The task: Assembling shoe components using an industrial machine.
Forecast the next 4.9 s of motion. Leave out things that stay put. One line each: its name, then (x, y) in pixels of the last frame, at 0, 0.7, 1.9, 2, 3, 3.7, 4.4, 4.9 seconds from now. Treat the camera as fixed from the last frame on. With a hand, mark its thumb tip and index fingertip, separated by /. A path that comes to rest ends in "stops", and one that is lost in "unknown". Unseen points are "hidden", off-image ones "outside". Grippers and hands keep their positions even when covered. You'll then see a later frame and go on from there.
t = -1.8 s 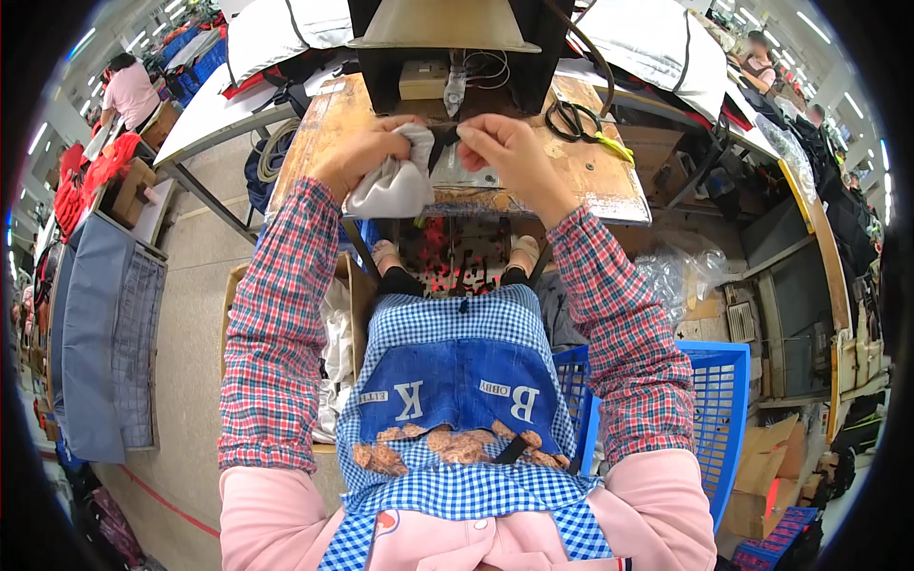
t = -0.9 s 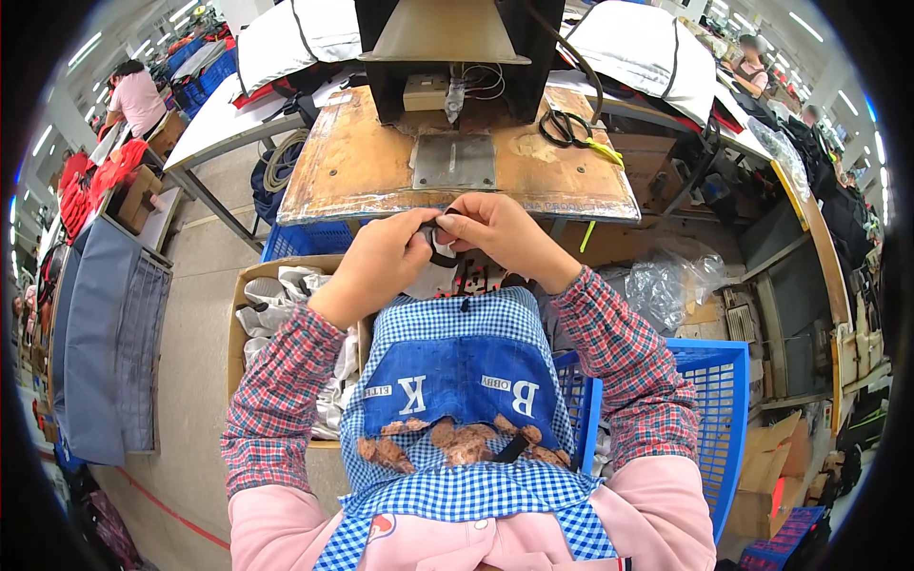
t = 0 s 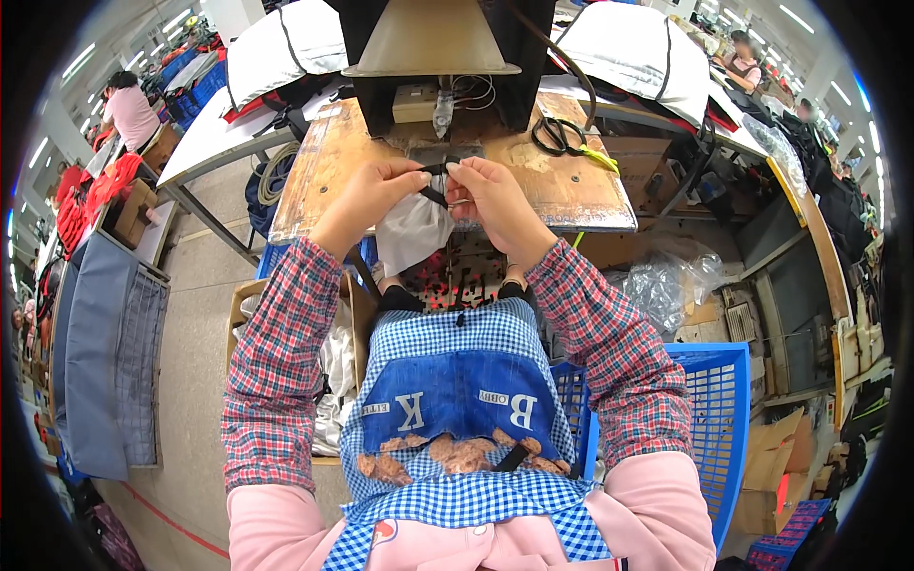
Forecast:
white fabric shoe upper with black trim: (414, 226) (419, 205) (426, 203) (426, 203) (422, 201) (507, 348) hidden hidden
left hand: (424, 177)/(424, 183) (425, 149)/(427, 152) (424, 148)/(428, 148) (423, 148)/(428, 148) (415, 149)/(422, 148) (523, 313)/(542, 282) (255, 402)/(250, 397) (251, 391)/(248, 387)
right hand: (452, 166)/(450, 180) (451, 140)/(450, 150) (456, 138)/(453, 145) (456, 138)/(453, 145) (467, 131)/(460, 140) (505, 303)/(499, 301) (499, 279)/(491, 273) (495, 283)/(489, 278)

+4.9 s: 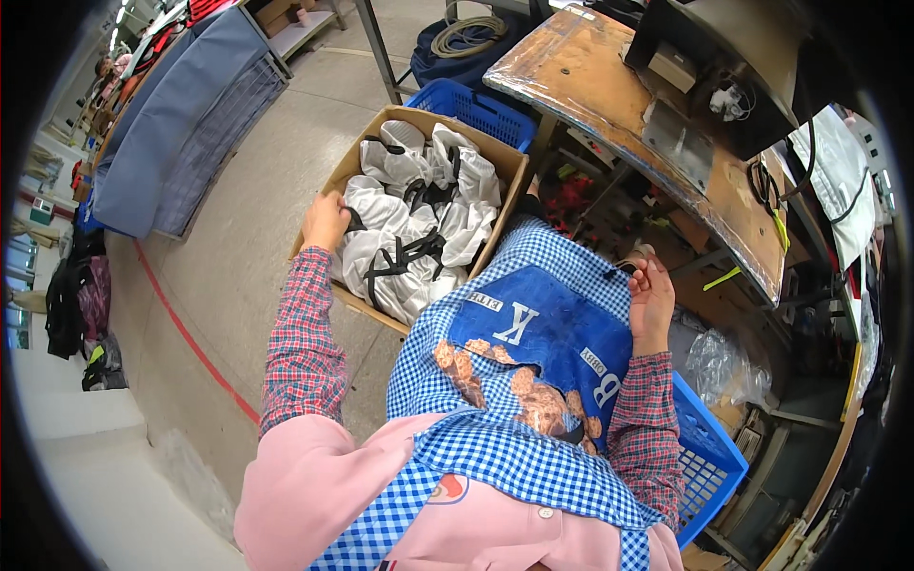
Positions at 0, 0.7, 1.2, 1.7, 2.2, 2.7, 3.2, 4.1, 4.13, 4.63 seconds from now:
white fabric shoe upper with black trim: (374, 208) (518, 213) (544, 297) (530, 326) (545, 310) (613, 199) (647, 123) (651, 112) stops
left hand: (341, 211)/(339, 206) (496, 171)/(494, 161) (578, 277)/(577, 235) (557, 316)/(562, 303) (595, 309)/(598, 277) (658, 193)/(661, 197) (663, 120)/(665, 119) (675, 102)/(675, 113) (675, 101)/(675, 112) (682, 102)/(695, 113)
right hand: (654, 263)/(650, 255) (565, 279)/(581, 248) (600, 253)/(590, 248) (601, 303)/(587, 271) (620, 298)/(614, 268) (696, 205)/(698, 197) (716, 137)/(710, 139) (723, 126)/(715, 124) stops

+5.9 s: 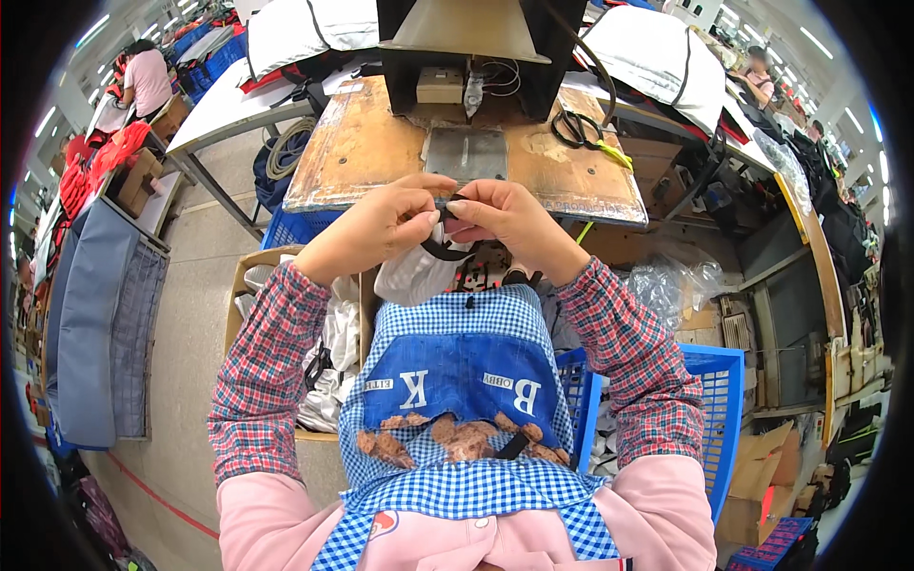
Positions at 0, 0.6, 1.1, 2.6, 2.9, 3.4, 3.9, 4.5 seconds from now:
white fabric shoe upper with black trim: (421, 267) (427, 231) (437, 190) (444, 180) (447, 180) (433, 205) (436, 187) (438, 178)
left hand: (432, 216)/(426, 221) (452, 176)/(451, 188) (457, 135)/(450, 142) (457, 125)/(452, 129) (452, 121)/(449, 130) (446, 144)/(448, 157) (450, 126)/(452, 139) (453, 115)/(454, 131)
right hand: (458, 202)/(449, 211) (472, 164)/(468, 180) (478, 127)/(473, 140) (485, 116)/(480, 124) (493, 113)/(487, 122) (471, 158)/(467, 156) (478, 134)/(469, 137) (482, 124)/(472, 130)

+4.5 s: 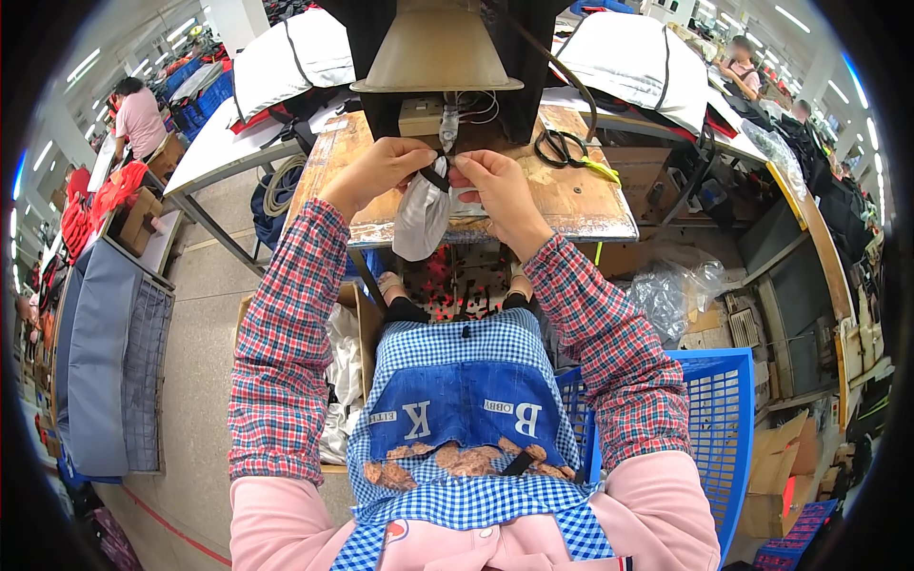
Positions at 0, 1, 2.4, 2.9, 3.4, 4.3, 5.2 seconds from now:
white fabric shoe upper with black trim: hidden hidden (265, 338) (346, 332) (414, 351) (397, 341) (427, 390)
left hand: (432, 151)/(434, 166) (530, 452)/(545, 427) (253, 349)/(250, 344) (341, 354)/(338, 339) (437, 550)/(471, 548) (514, 390)/(523, 335) (454, 371)/(451, 298)
right hand: (460, 157)/(452, 163) (466, 314)/(457, 321) (483, 313)/(479, 305) (408, 333)/(403, 333) (441, 343)/(435, 339) (472, 340)/(468, 324) (465, 346)/(443, 327)

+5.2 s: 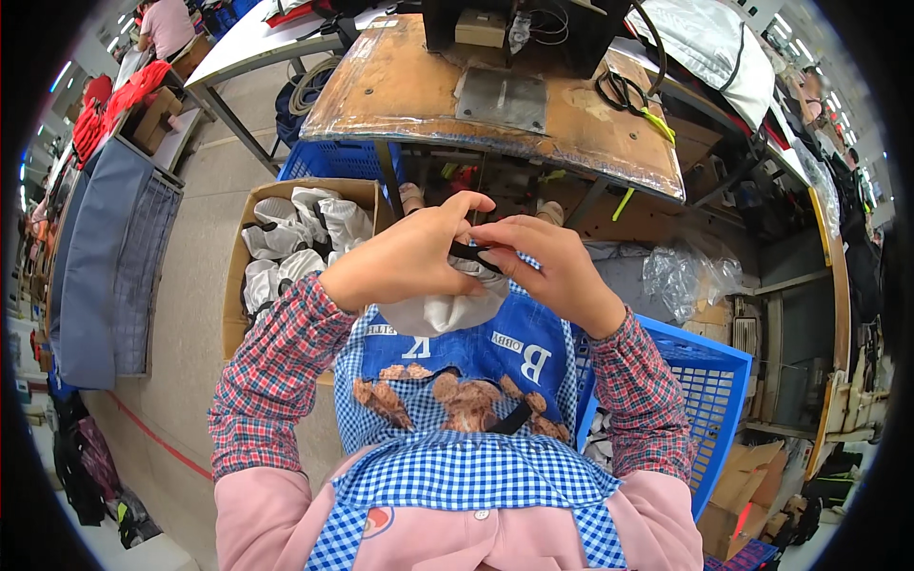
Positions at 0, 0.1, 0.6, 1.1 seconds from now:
white fabric shoe upper with black trim: (446, 303) (441, 301) (442, 283) (453, 144)
left hand: (479, 286)/(492, 204) (475, 291)/(489, 211) (476, 276)/(489, 235) (461, 116)/(479, 112)
right hand: (497, 260)/(478, 233) (500, 271)/(466, 243) (515, 251)/(496, 225) (529, 123)/(526, 117)

